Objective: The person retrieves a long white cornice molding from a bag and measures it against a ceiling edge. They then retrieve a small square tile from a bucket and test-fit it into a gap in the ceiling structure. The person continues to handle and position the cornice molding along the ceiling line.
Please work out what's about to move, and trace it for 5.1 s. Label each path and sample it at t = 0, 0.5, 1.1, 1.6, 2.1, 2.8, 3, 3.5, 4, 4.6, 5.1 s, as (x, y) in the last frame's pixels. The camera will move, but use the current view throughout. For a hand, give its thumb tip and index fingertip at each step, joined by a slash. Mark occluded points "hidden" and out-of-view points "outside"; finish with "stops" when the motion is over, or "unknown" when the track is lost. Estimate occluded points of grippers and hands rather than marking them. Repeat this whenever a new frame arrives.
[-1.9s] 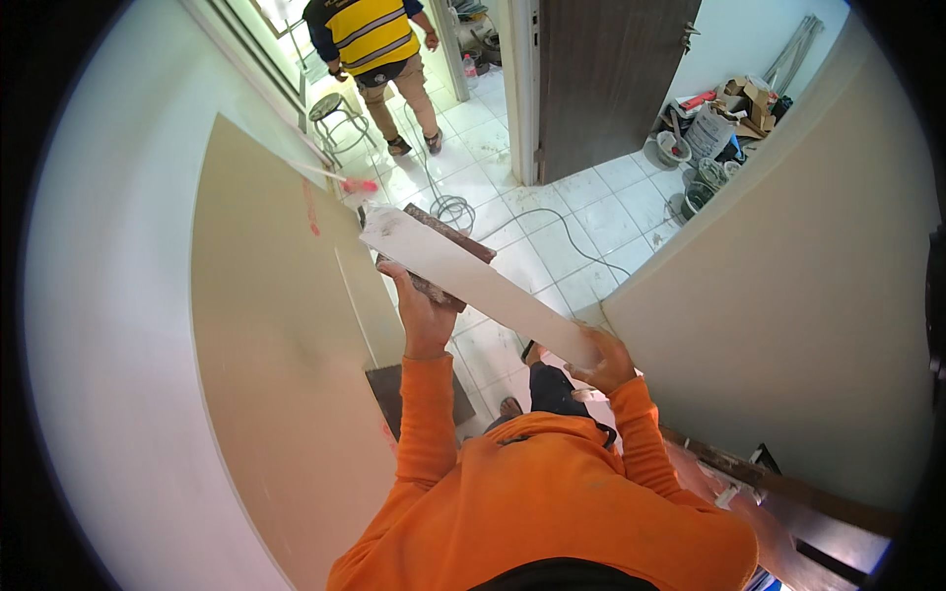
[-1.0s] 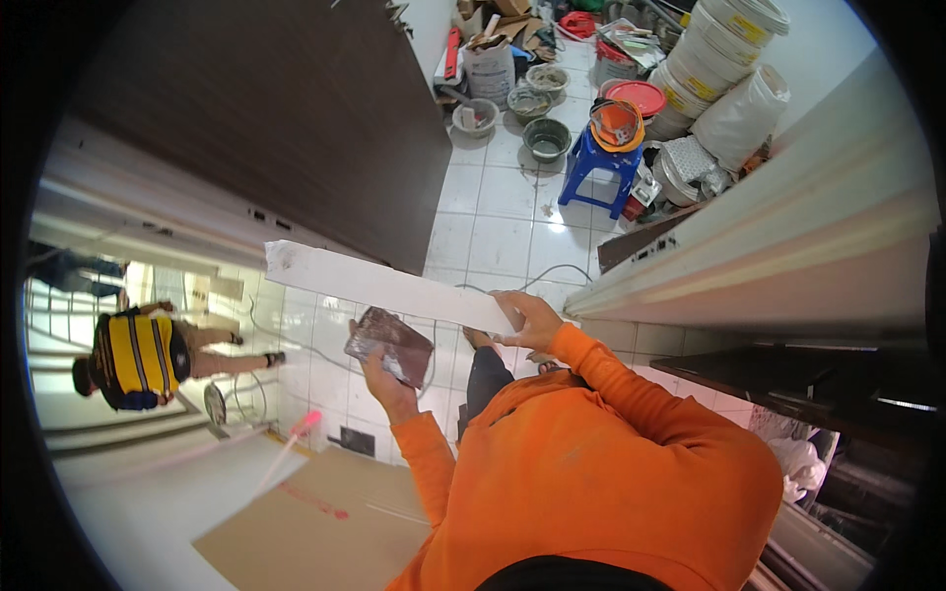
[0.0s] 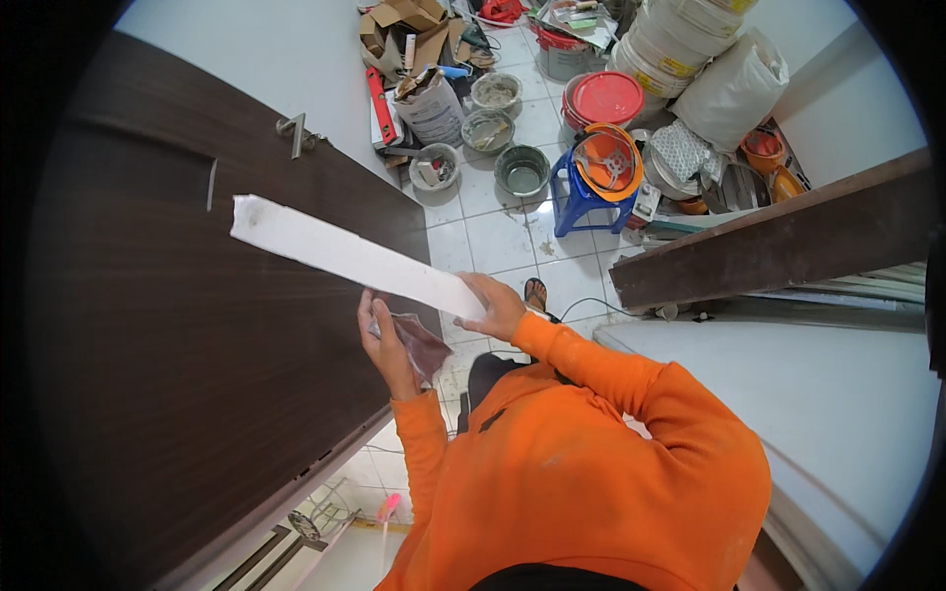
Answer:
long white cornice strip: (359, 260) (345, 164) (347, 170) (383, 201) (414, 242) (436, 247) (436, 241) (421, 261) (427, 239) (434, 204) (418, 195)
reddish-brown sandpaper sheet: (418, 347) (404, 243) (373, 216) (391, 228) (421, 250) (452, 242) (448, 239) (440, 267) (433, 247) hidden hidden
small white rectangular offcut: hidden hidden (516, 196) (525, 212) (477, 196) (431, 182) (431, 182) (431, 182) (431, 182) (431, 182) hidden
left hand: (377, 301)/(374, 284) (377, 189)/(378, 188) (360, 182)/(361, 182) (386, 207)/(389, 210) (416, 240)/(419, 247) (443, 239)/(448, 250) (441, 235)/(446, 245) (431, 259)/(436, 267) (431, 238)/(436, 246) (422, 211)/(424, 219) (415, 198)/(418, 207)
right hand: (460, 321)/(459, 275) (431, 248)/(435, 200) (506, 216)/(515, 200) (514, 217)/(519, 210) (468, 184)/(465, 176) (444, 203)/(441, 199) (458, 198)/(453, 194) (490, 205)/(491, 206) (493, 189)/(493, 189) (498, 170)/(500, 169) (506, 133)/(507, 133)

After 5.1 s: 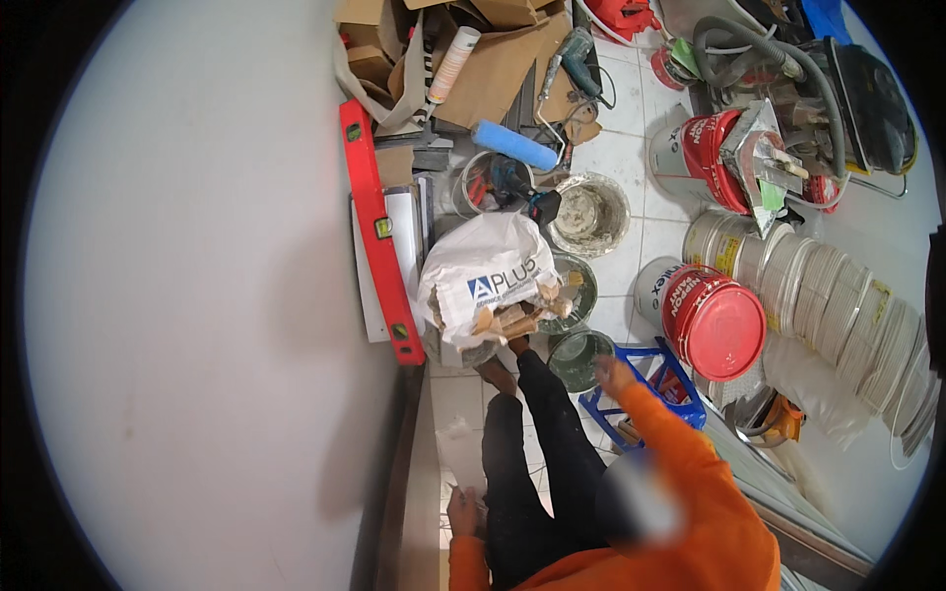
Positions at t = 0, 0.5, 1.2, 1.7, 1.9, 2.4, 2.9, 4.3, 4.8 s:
long white cornice strip: (463, 458) (472, 478) (470, 492) (467, 485) (465, 485) (468, 480) (446, 474) (467, 477) (466, 488)
black and teal cordless drill: (520, 186) (520, 186) (537, 226) (541, 216) (524, 203) (546, 228) (521, 219) hidden (506, 199)
left hand: (470, 490)/(469, 488) (484, 503)/(485, 502) (479, 515)/(482, 513) (476, 506)/(481, 504) (475, 505)/(480, 503) (478, 503)/(482, 498) (463, 496)/(466, 496) (474, 487)/(477, 486) (483, 495)/(487, 495)
right hand: (597, 370)/(595, 360) (526, 203)/(542, 190) (565, 255)/(570, 234) (561, 246)/(568, 235) (543, 232)/(552, 223) (559, 255)/(568, 238) (531, 252)/(542, 240) (493, 208)/(480, 192) (493, 205)/(489, 189)

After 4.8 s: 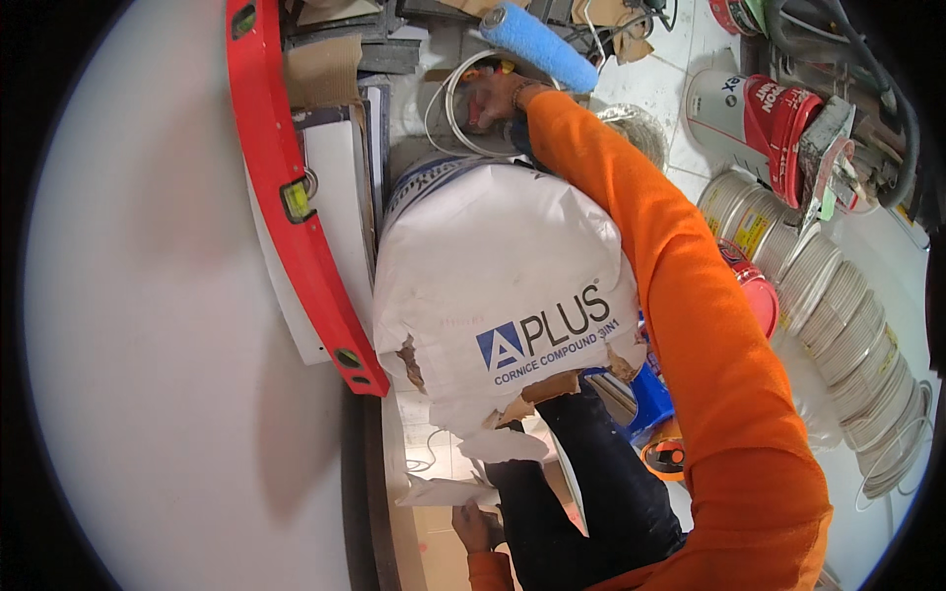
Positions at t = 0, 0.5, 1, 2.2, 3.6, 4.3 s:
long white cornice strip: (448, 492) (435, 489) (430, 490) (442, 491) (397, 420) (387, 552)
reddish-brown sandpaper sheet: (492, 529) (483, 527) (477, 526) (484, 523) (431, 499) outside
left hand: (469, 501)/(472, 497) (458, 497)/(463, 494) (450, 496)/(455, 494) (461, 495)/(462, 488) (413, 468)/(410, 469) outside/(408, 584)
right hand: (482, 126)/(476, 101) (474, 111)/(489, 77) (457, 94)/(469, 77) (485, 113)/(475, 93) (585, 109)/(557, 86) outside

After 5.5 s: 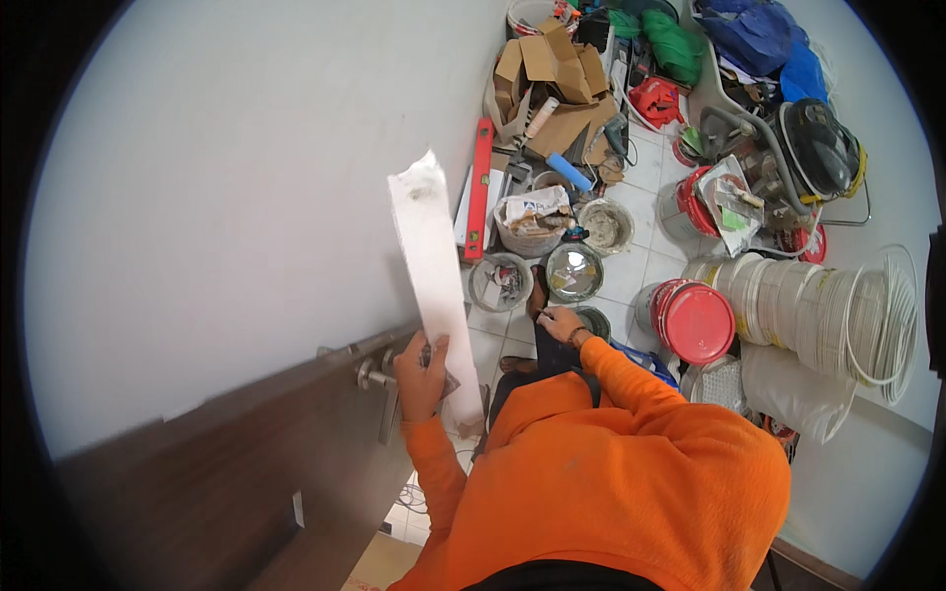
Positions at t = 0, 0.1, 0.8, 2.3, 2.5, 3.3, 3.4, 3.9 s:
long white cornice strip: (438, 288) (454, 297) (476, 297) (485, 338) (494, 357) (458, 488) (463, 509) outside
reddish-brown sandpaper sheet: (445, 380) (456, 389) (476, 375) hidden hidden hidden hidden (496, 575)
small thin cutter blade: (542, 313) (546, 319) (602, 296) hidden hidden hidden hidden hidden
left hand: (444, 335)/(438, 338) (456, 346)/(448, 352) (474, 335)/(468, 340) (490, 350)/(488, 358) (497, 379)/(494, 388) (497, 490)/(503, 497) (497, 509)/(506, 513) (489, 589)/(494, 584)
right hand: (543, 317)/(544, 320) (546, 322)/(546, 323) (593, 299)/(597, 301) (597, 211)/(605, 209) (606, 260)/(611, 258) (517, 303)/(519, 298) (521, 311)/(522, 304) (460, 373)/(458, 366)

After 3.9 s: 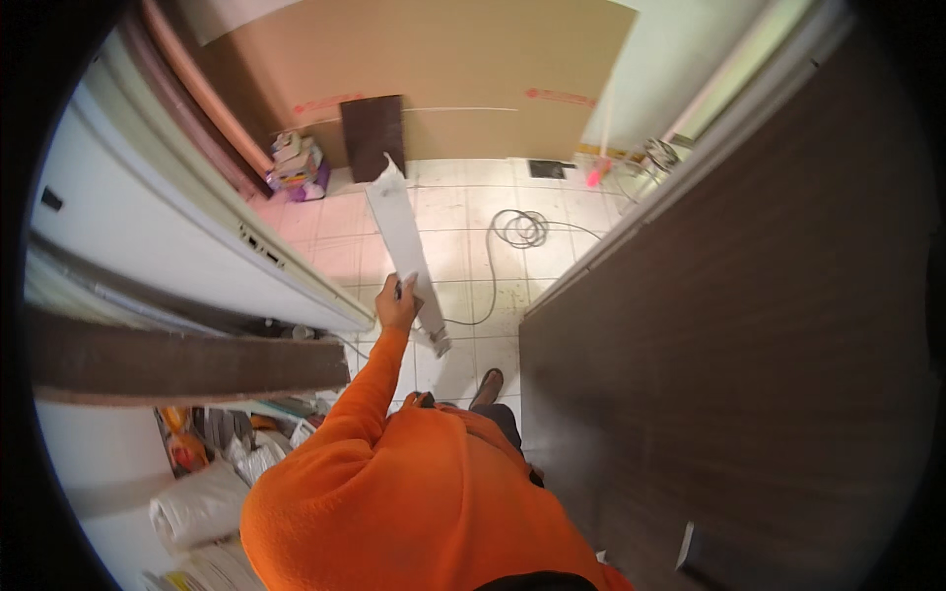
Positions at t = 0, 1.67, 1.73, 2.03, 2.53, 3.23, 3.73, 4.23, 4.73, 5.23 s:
long white cornice strip: (406, 251) (211, 127) (208, 125) (186, 142) (143, 175) (110, 219) (103, 204) (111, 225) (117, 242) (135, 252)
reddish-brown sandpaper sheet: (414, 306) (245, 132) (240, 129) (209, 142) (164, 165) (141, 226) (99, 230) hidden hidden hidden
small thin cutter blade: hidden (405, 162) (391, 156) (329, 131) (170, 163) (123, 198) (108, 204) (116, 220) (130, 217) (138, 217)
left hand: (414, 276)/(411, 281) (222, 129)/(227, 135) (217, 125)/(222, 131) (190, 142)/(197, 144) (147, 174)/(153, 172) (127, 243)/(126, 248) (92, 227)/(92, 233) (110, 231)/(107, 233) (112, 255)/(110, 255) (127, 269)/(126, 270)
right hand: (521, 457)/(523, 458) (412, 162)/(419, 166) (401, 150)/(408, 152) (324, 137)/(327, 139) (170, 160)/(173, 166) (121, 201)/(125, 202) (105, 207)/(107, 211) (115, 222)/(115, 226) (130, 214)/(130, 223) (137, 215)/(137, 223)

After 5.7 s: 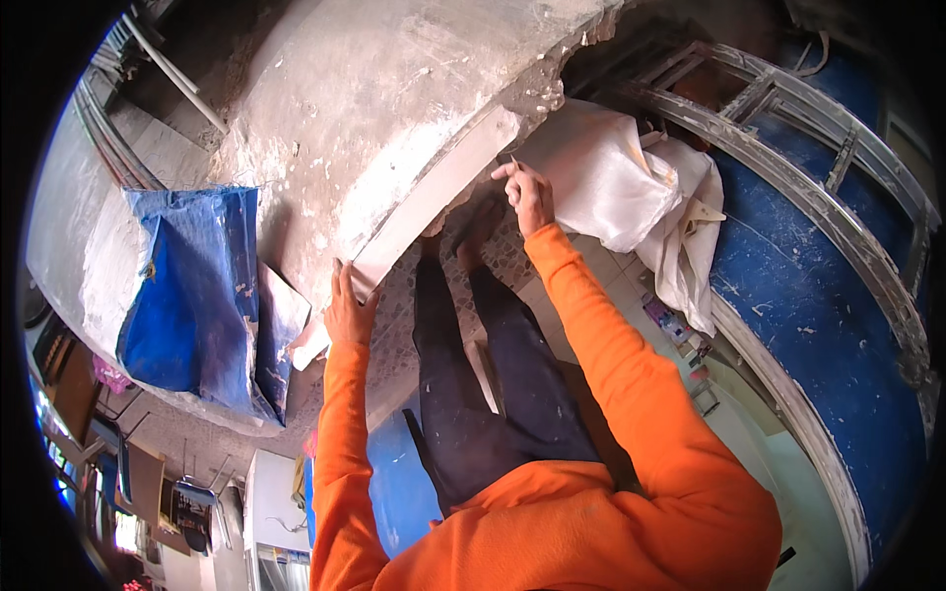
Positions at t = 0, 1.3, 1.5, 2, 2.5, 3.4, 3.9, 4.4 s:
long white cornice strip: (405, 226) (390, 242) stops
small thin cutter blade: (516, 164) (481, 137) (480, 136) (476, 134) (476, 134) (477, 135) (479, 141) hidden
left hand: (376, 294)/(346, 262) (462, 191)/(434, 152) (462, 188)/(430, 146) (465, 188)/(452, 144) stops
right hand: (517, 170)/(496, 180) (485, 148)/(493, 139) (486, 146)/(494, 140) (492, 148)/(492, 140) (488, 146)/(494, 144) (491, 147)/(495, 144) (493, 153)/(496, 149) (587, 273)/(592, 272)

